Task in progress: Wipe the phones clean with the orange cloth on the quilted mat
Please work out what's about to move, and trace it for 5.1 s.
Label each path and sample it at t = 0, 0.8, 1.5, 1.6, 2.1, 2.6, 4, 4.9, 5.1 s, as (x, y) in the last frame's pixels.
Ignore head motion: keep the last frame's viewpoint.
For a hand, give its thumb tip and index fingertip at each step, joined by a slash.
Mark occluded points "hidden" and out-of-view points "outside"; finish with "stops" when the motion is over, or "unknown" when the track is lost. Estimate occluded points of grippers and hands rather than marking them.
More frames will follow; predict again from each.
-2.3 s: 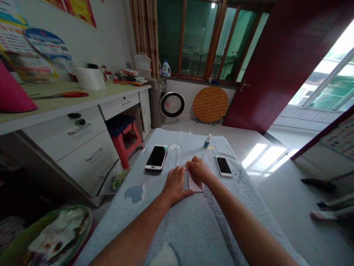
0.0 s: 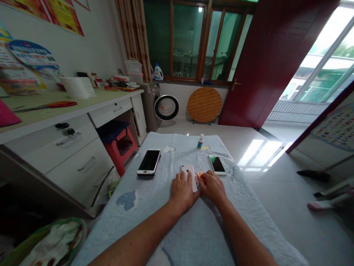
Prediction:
pink-backed phone with white front: (189, 178) (184, 172) (192, 165) (193, 165) (211, 156) (216, 160) (216, 161) (218, 164) (218, 164)
orange cloth: (200, 176) (201, 183) (200, 182) (200, 182) (200, 182) (200, 182) (200, 182) (194, 182) (195, 183)
left hand: (200, 191)/(191, 172) (191, 181)/(180, 166) (196, 177)/(179, 160) (196, 178)/(180, 161) (192, 187)/(183, 166) (184, 187)/(182, 168) (183, 185)/(183, 169) (155, 170)/(141, 160) (154, 169)/(141, 159)
right hand: (200, 177)/(200, 180) (206, 175)/(204, 173) (196, 164)/(190, 164) (197, 164)/(191, 165) (207, 161)/(211, 156) (212, 163)/(219, 161) (210, 163)/(215, 157) (197, 186)/(197, 175) (195, 188)/(196, 177)

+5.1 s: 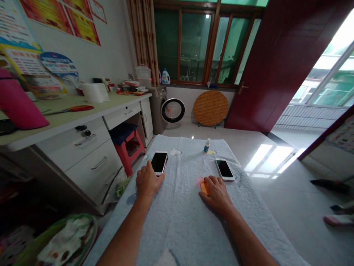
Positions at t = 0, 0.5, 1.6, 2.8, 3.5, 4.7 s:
orange cloth: (204, 188) (205, 184) (206, 182) (197, 178) (195, 183) (195, 181)
large white phone: (159, 163) (158, 159) (190, 179) (193, 183) stops
left hand: (162, 172)/(150, 161) (162, 166)/(150, 156) (193, 193)/(184, 176) (197, 200)/(191, 185) stops
right hand: (201, 192)/(203, 181) (205, 185)/(203, 184) (206, 183)/(203, 182) (202, 183)/(197, 182) (200, 183)/(198, 180) (196, 183)/(195, 185)

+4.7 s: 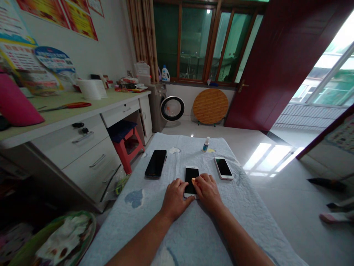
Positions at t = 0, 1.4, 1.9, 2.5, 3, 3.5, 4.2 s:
orange cloth: (194, 180) (192, 183) (193, 175) (193, 167) (192, 183) (197, 178) (187, 166)
right hand: (195, 182)/(194, 183) (196, 186)/(191, 184) (195, 175)/(193, 178) (196, 167)/(193, 168) (196, 186)/(192, 190) (200, 179)/(197, 181) (188, 165)/(186, 167)

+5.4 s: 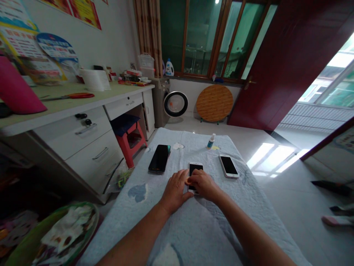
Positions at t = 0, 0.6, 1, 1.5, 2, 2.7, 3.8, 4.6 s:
orange cloth: (189, 182) (201, 191) (195, 187) (191, 180) (192, 162) (189, 189) (195, 183) (188, 168)
left hand: (194, 192)/(190, 171) (192, 195)/(192, 179) (194, 195)/(193, 177) (193, 194)/(192, 174) (193, 193)/(192, 175) (193, 193)/(194, 179) (193, 194)/(193, 177) (193, 195)/(195, 182)
right hand: (191, 182)/(189, 186) (206, 191)/(202, 196) (199, 188)/(195, 191) (193, 181)/(191, 184) (193, 162)/(192, 164) (193, 192)/(190, 195) (198, 184)/(195, 188) (190, 168)/(187, 169)

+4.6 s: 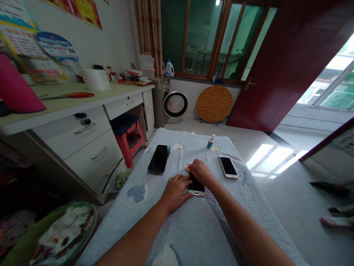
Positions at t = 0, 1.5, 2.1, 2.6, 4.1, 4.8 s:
orange cloth: (188, 168) (198, 162) (205, 174) (206, 189) (197, 197) (198, 191)
left hand: (193, 196)/(194, 182) (193, 195)/(194, 182) (192, 195)/(194, 182) (192, 196)/(193, 182) (182, 188)/(193, 182) (192, 195)/(193, 182)
right hand: (189, 169)/(187, 170) (201, 162)/(198, 162) (207, 173)/(205, 175) (209, 191)/(206, 194) (198, 199)/(197, 201) (202, 193)/(198, 194)

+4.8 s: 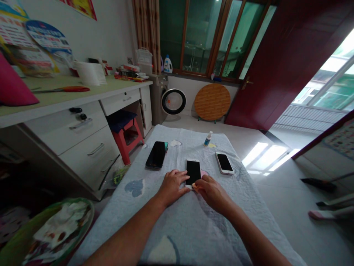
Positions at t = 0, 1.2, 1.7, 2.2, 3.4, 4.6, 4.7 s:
orange cloth: (195, 186) (186, 159) (183, 168) hidden (194, 167) (192, 157) (196, 157)
left hand: (189, 190)/(190, 177) (189, 189)/(191, 178) (188, 189)/(182, 163) (183, 186)/(182, 161) (190, 187)/(193, 180) (192, 186)/(193, 183) (192, 186)/(193, 183)
right hand: (199, 187)/(195, 188) (187, 157)/(186, 157) (185, 167)/(184, 169) (185, 183)/(183, 188) (197, 167)/(193, 167) (194, 156)/(193, 157) (198, 157)/(197, 157)

